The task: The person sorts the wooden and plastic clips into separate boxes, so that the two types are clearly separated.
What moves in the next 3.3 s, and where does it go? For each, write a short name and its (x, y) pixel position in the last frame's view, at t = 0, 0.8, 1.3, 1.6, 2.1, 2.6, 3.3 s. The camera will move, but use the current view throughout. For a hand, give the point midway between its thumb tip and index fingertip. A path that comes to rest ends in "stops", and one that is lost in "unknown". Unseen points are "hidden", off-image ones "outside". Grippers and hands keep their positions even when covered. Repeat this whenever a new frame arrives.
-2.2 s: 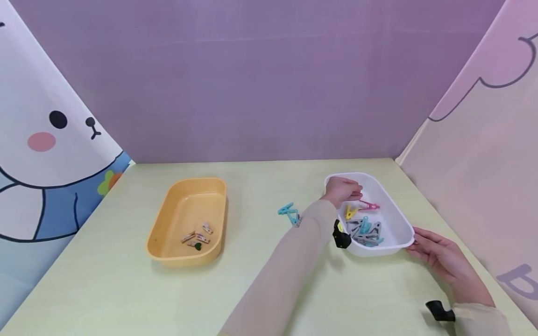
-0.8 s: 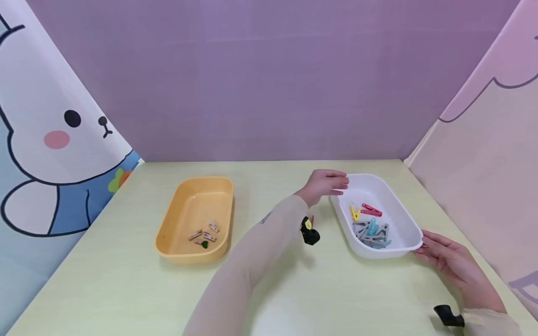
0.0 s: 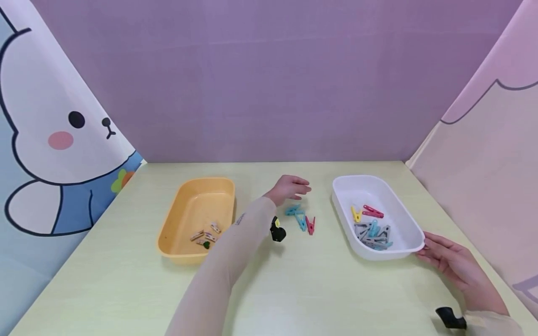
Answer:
blue plastic clothespin: (294, 211) (294, 211) (294, 213) (294, 212) (295, 207) (299, 197) (305, 190)
left hand: (308, 186) (299, 206) (298, 210) (299, 210) (297, 203) (299, 194) (302, 186)

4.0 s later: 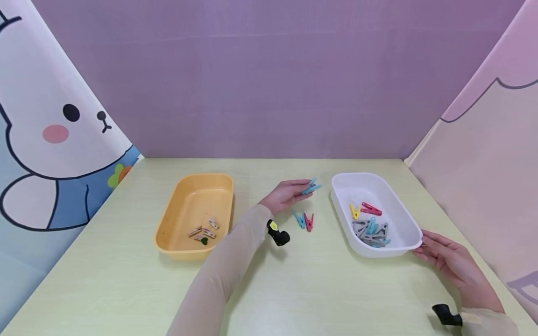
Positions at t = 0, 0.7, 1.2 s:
blue plastic clothespin: (311, 188) (325, 185) (341, 186)
left hand: (309, 184) (323, 182) (340, 182)

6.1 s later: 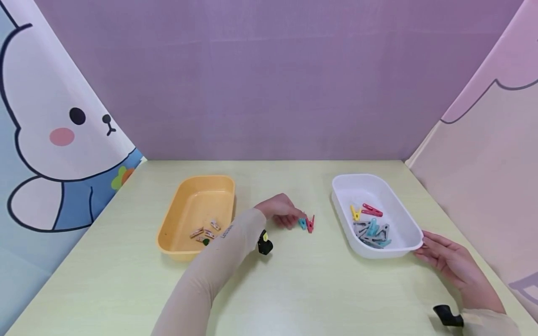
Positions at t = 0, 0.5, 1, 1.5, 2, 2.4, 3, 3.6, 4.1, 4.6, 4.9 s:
blue plastic clothespin: (303, 224) (302, 224) (299, 221) (298, 216) (302, 203) (304, 196) (310, 191) (320, 186) (333, 181) (346, 175) (351, 174)
left hand: (300, 220) (301, 223) (298, 224) (296, 219) (301, 207) (303, 200) (310, 194) (320, 190) (334, 183) (346, 177) (354, 176)

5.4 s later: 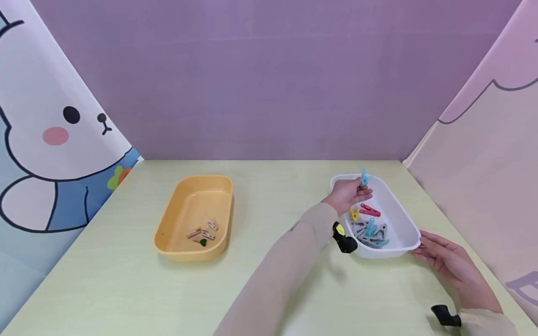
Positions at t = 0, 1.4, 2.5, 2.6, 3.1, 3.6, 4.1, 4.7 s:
blue plastic clothespin: (364, 179) (366, 218) stops
left hand: (364, 181) (373, 201) (340, 195) (335, 196) (315, 210) (312, 227) (308, 230) (308, 222)

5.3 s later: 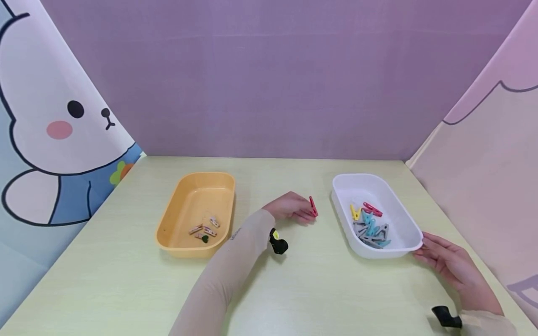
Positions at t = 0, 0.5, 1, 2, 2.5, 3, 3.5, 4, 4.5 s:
red plastic clothespin: (314, 206) (313, 195) (313, 188) (327, 183) (338, 184) (348, 187) (359, 193) (366, 200) (374, 213)
left hand: (313, 212) (314, 200) (315, 191) (330, 187) (341, 186) (351, 189) (362, 197) (368, 204) (373, 218)

